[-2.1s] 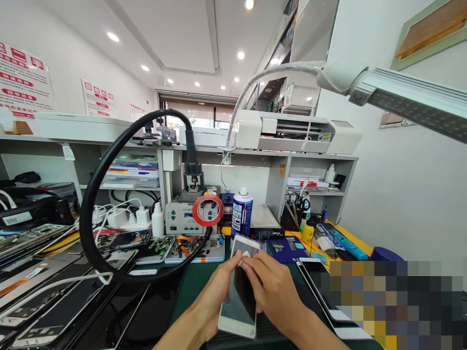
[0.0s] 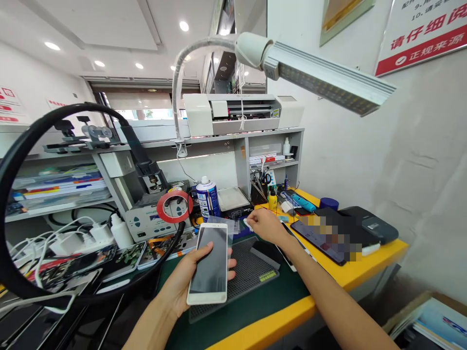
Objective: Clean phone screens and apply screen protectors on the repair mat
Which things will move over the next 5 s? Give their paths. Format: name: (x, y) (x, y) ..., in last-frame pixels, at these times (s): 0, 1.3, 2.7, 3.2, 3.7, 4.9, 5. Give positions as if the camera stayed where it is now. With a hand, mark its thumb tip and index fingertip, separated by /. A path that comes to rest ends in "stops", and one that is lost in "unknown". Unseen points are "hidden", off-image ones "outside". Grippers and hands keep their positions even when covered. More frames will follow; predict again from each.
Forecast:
white phone with gold rim: (210, 263) (212, 267) (215, 260) (205, 266) (194, 300) (172, 304) (172, 304)
small white cleaning wipe: (247, 224) (249, 233) stops
left hand: (216, 243)/(230, 251) (220, 247)/(230, 256) (211, 244)/(229, 252) (197, 235)/(205, 245) (136, 228)/(157, 229) (182, 234)/(192, 235) (182, 234)/(191, 236)
right hand: (250, 219)/(248, 224) (283, 184)/(285, 186) unknown

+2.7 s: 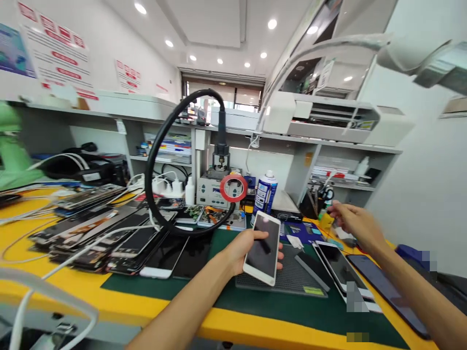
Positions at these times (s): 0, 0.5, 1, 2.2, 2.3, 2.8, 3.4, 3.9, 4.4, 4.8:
white phone with gold rim: (263, 248) (254, 247) (239, 270) (218, 263) stops
white phone with black screen: (340, 269) (340, 269) (340, 269) (340, 269) (340, 269) (340, 269) (346, 272) (295, 259) (276, 268) (277, 268)
dark gray scraper card: (313, 269) (313, 269) (313, 269) (313, 269) (313, 269) (313, 269) (313, 269) (311, 265) (310, 261) (309, 258)
left hand: (266, 232)/(280, 246) (258, 218)/(259, 231) (221, 193)/(228, 200) (251, 212)/(254, 217) (250, 212)/(253, 217) (251, 215)/(254, 221) (252, 218)/(255, 226) (253, 220)/(253, 228) (255, 221)/(254, 225) (266, 233)/(264, 229)

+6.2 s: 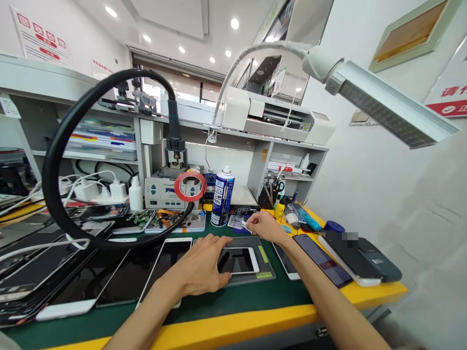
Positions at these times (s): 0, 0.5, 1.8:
small white cleaning wipe: (247, 226) (247, 248) (254, 259)
left hand: (230, 273)/(233, 239) (234, 266)/(234, 236) (235, 264)/(230, 239)
right hand: (245, 225)/(247, 230) (254, 252)/(245, 254) (264, 272)/(253, 266)

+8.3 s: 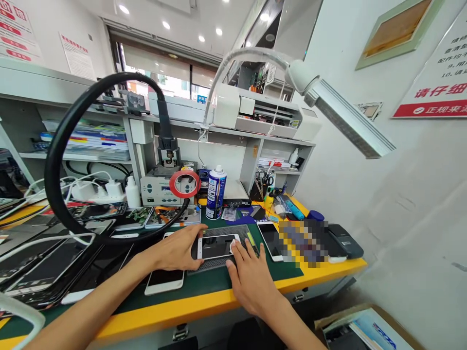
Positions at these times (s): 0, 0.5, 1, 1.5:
small white cleaning wipe: (234, 245) (228, 241) (213, 242) (205, 244)
left hand: (202, 261)/(208, 229) (192, 258)/(202, 227) (193, 259)/(202, 229) (189, 258)/(205, 228)
right hand: (228, 261)/(229, 243) (222, 255)/(225, 238) (203, 262)/(209, 242) (198, 263)/(201, 244)

